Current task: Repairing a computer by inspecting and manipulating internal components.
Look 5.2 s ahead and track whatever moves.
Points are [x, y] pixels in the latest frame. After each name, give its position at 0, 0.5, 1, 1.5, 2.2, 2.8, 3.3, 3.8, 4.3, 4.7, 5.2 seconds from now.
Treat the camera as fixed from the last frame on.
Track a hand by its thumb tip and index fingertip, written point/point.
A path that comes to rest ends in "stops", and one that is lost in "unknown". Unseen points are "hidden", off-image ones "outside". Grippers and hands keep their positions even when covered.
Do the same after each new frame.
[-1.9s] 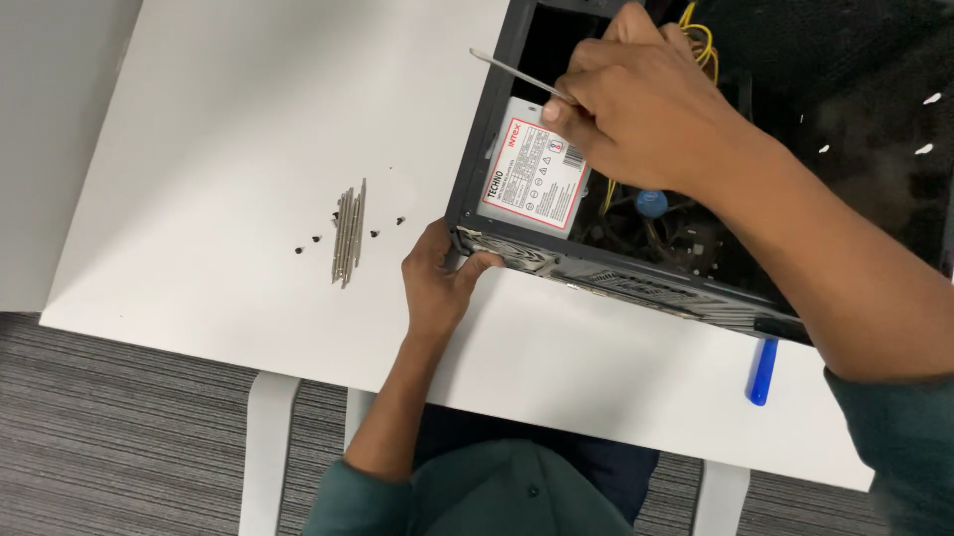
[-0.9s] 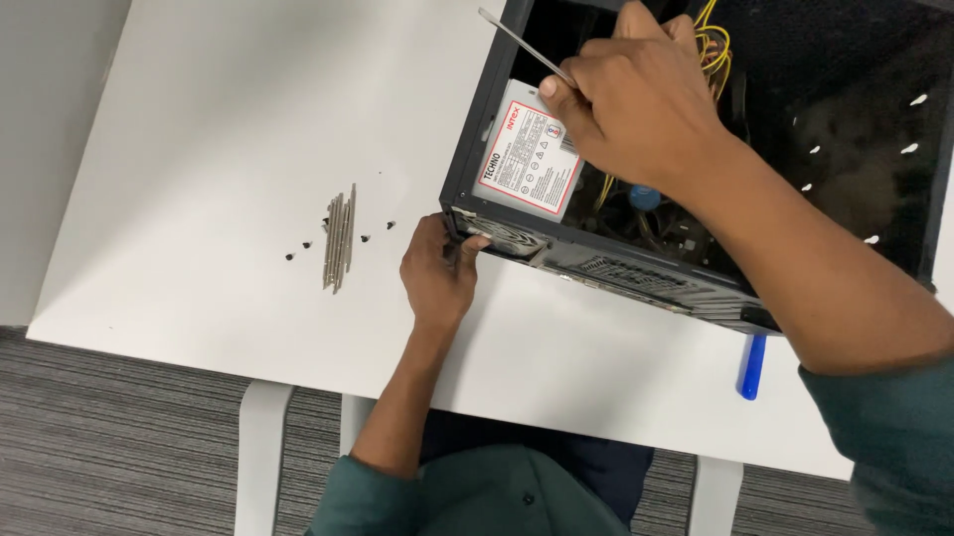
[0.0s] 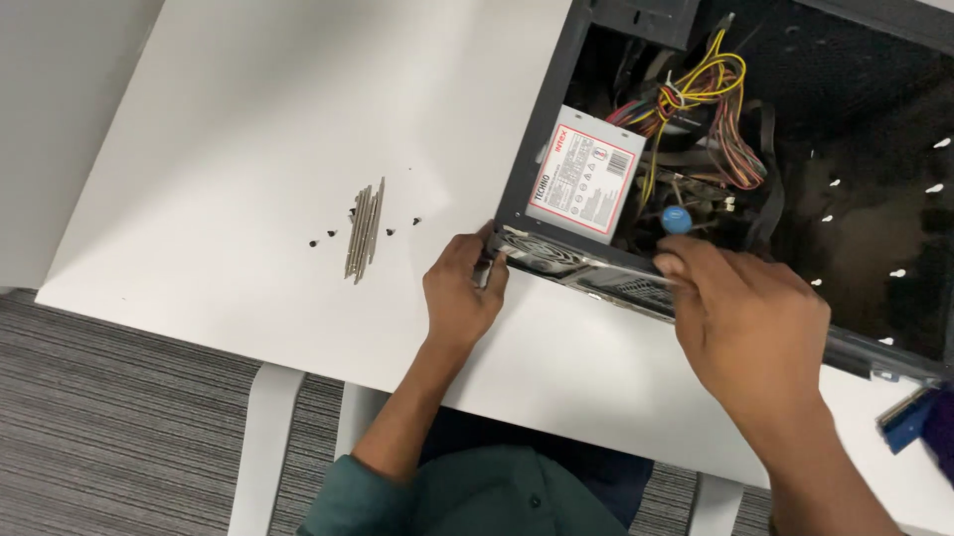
black open computer case: [745, 156] [766, 141] [744, 137] [764, 125] [774, 148] [794, 156] [751, 144] [656, 142] [637, 128] [646, 129] [634, 145]
red-handled screwdriver: [656, 278] [817, 316] hidden hidden [823, 408] [707, 430] [647, 415] hidden hidden hidden hidden
left hand: [501, 256]/[490, 229] [569, 320]/[557, 291] [586, 323]/[571, 275] [633, 320]/[660, 246] [694, 240]/[628, 206] [690, 206]/[606, 196] [658, 221]/[613, 201] [639, 205]/[608, 182] [628, 161]/[615, 186] [628, 181]/[636, 199] [613, 184]/[611, 184]
right hand: [664, 262]/[670, 250] [809, 225]/[807, 259] [823, 191]/[815, 232] [914, 212]/[881, 254] [806, 409]/[838, 408] [696, 403]/[696, 410] [612, 366]/[654, 366] [541, 383]/[571, 376] [512, 392]/[527, 387] [499, 397]/[511, 392] [471, 418]/[481, 416]

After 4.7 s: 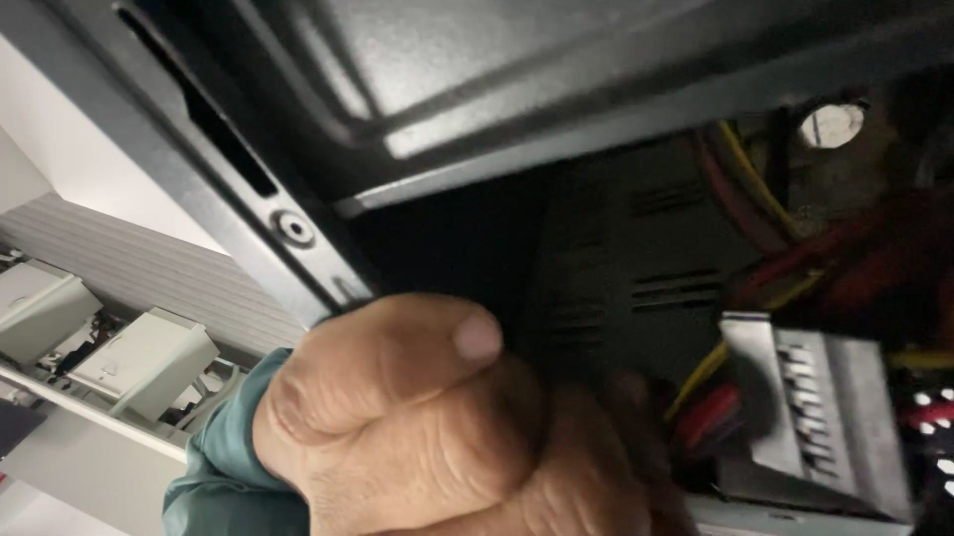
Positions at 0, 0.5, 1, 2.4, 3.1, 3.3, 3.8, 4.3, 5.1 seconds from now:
black open computer case: [626, 194] [619, 189] [774, 227] outside outside outside outside outside outside
left hand: [560, 389]/[598, 422] [583, 318]/[551, 355] [591, 358]/[590, 322] outside outside outside/[945, 534] outside outside outside
right hand: [606, 416]/[622, 408] [561, 459]/[575, 453] [593, 496]/[606, 497] outside outside outside outside unknown

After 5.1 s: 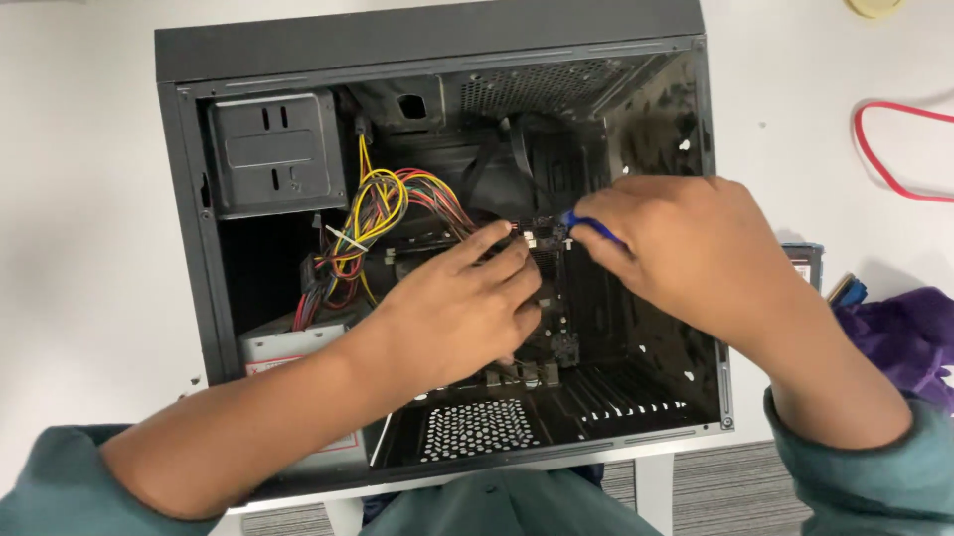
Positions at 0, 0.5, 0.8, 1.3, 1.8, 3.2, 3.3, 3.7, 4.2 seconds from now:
blue-handled screwdriver: [584, 225] [586, 194] [598, 205] [645, 163] [767, 108] [589, 105] stops
black ribbon cables with connectors: [522, 171] [520, 163] [515, 165] [522, 221] [551, 197] [536, 204] [536, 201] [536, 203] [530, 188]
left hand: [506, 356]/[517, 310] [488, 366]/[481, 369] [505, 365]/[500, 364] [502, 189]/[516, 183] [528, 159]/[544, 140] [502, 214]/[512, 186] [495, 209]/[507, 185] [520, 169]/[518, 161] [534, 186]/[532, 169]
right hand: [586, 237]/[594, 218] [583, 209]/[600, 199] [590, 206]/[611, 191] [649, 187]/[654, 157] [742, 187]/[752, 122] [580, 168]/[590, 157] [582, 174]/[594, 164] [584, 190]/[592, 167] [582, 179]/[598, 169]

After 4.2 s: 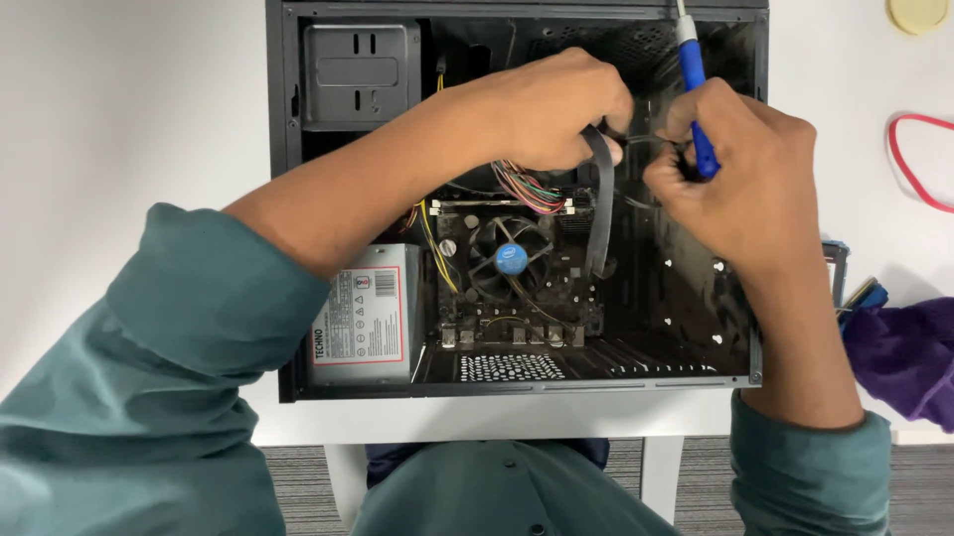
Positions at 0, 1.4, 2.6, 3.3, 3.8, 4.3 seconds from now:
black open computer case: [522, 194] [522, 194] [522, 194] [522, 194] [530, 182] [536, 179]
blue-handled screwdriver: [693, 71] hidden [738, 260] [764, 236] hidden hidden
black ribbon cables with connectors: [604, 156] [569, 172] [593, 155] [585, 166] stops
left hand: [610, 154]/[609, 137] [520, 135]/[565, 84] [616, 269]/[608, 264] [619, 262]/[616, 256] [617, 263]/[613, 257] [615, 283]/[605, 268]
right hand: [666, 149]/[686, 138] [748, 311]/[743, 315] [701, 306]/[712, 281] [798, 279]/[797, 230] [770, 261]/[814, 180] [779, 260]/[820, 177]

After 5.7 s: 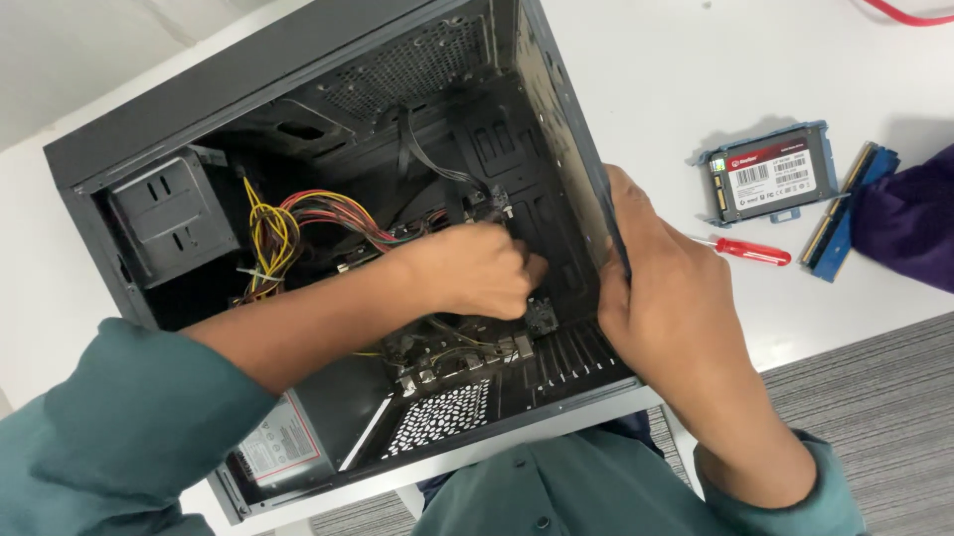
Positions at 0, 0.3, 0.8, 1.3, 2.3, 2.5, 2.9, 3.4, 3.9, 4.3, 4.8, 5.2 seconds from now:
black ribbon cables with connectors: [440, 176] [438, 172] [434, 174] [453, 281] [442, 222] [440, 222] [448, 217] [440, 229] [426, 220] [432, 201] [452, 122] [456, 153]
left hand: [502, 294]/[483, 277] [498, 283]/[476, 273] [513, 277]/[511, 258] [478, 300]/[484, 268] [506, 331]/[506, 322] [503, 324]/[504, 320] [517, 337]/[524, 329] [503, 349]/[498, 343] [447, 297]/[456, 280] [448, 265]/[462, 241] [480, 188]/[484, 179] [473, 200]/[467, 201]
right hand: [620, 263]/[618, 164] [621, 259]/[618, 164] [617, 260]/[607, 165] [608, 256]/[596, 157] [599, 242]/[593, 160] [600, 244]/[594, 161] [607, 249]/[598, 159] [610, 250]/[603, 165] [601, 243]/[589, 160] [601, 250]/[591, 166] [613, 254]/[608, 167] [621, 257]/[611, 163]

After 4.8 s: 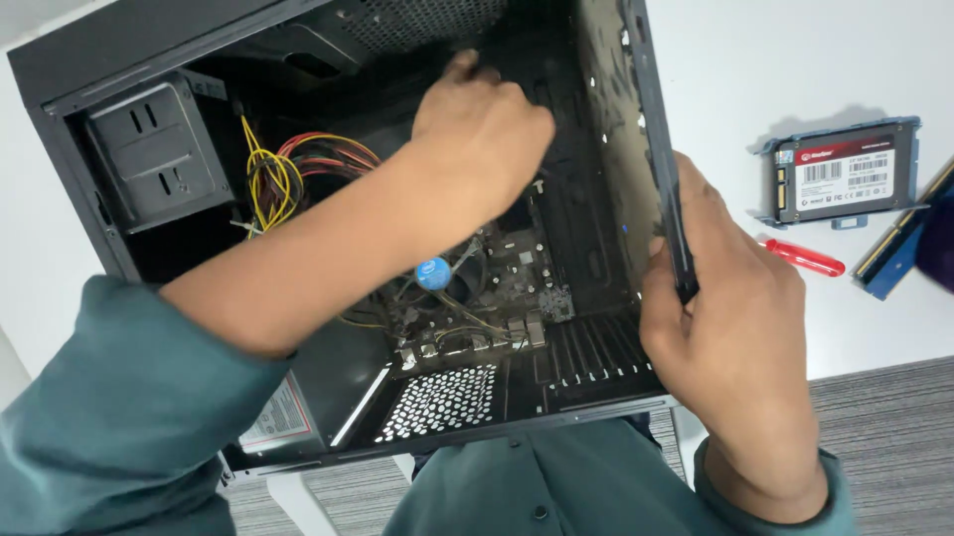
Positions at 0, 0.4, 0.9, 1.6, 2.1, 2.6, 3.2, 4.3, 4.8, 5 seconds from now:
black ribbon cables with connectors: [484, 74] [484, 113] [565, 156] [461, 15] [496, 5] [561, 99] outside [397, 67] [371, 109] [380, 124]
multicolored power cable bundle: [286, 179] [286, 179] [286, 179] [286, 179] [286, 179] [286, 179] [286, 179] [310, 172] [261, 210] [258, 219]
left hand: [507, 156]/[512, 146] [496, 169]/[489, 169] [524, 166]/[533, 160] [445, 46]/[480, 37] [562, 90]/[544, 44] [576, 149]/outside [167, 246]/[173, 234] [256, 240]/[305, 232] [260, 207]/[302, 224] [290, 240]/[317, 214]
right hand: [666, 250]/[681, 149] [676, 255]/[688, 145] [679, 252]/[687, 140] [685, 254]/[683, 142] [648, 235]/[701, 118] [463, 134]/[442, 48] [421, 72]/[428, 74] [375, 48]/[363, 103] [352, 165]/[311, 113] [341, 146]/[332, 126]

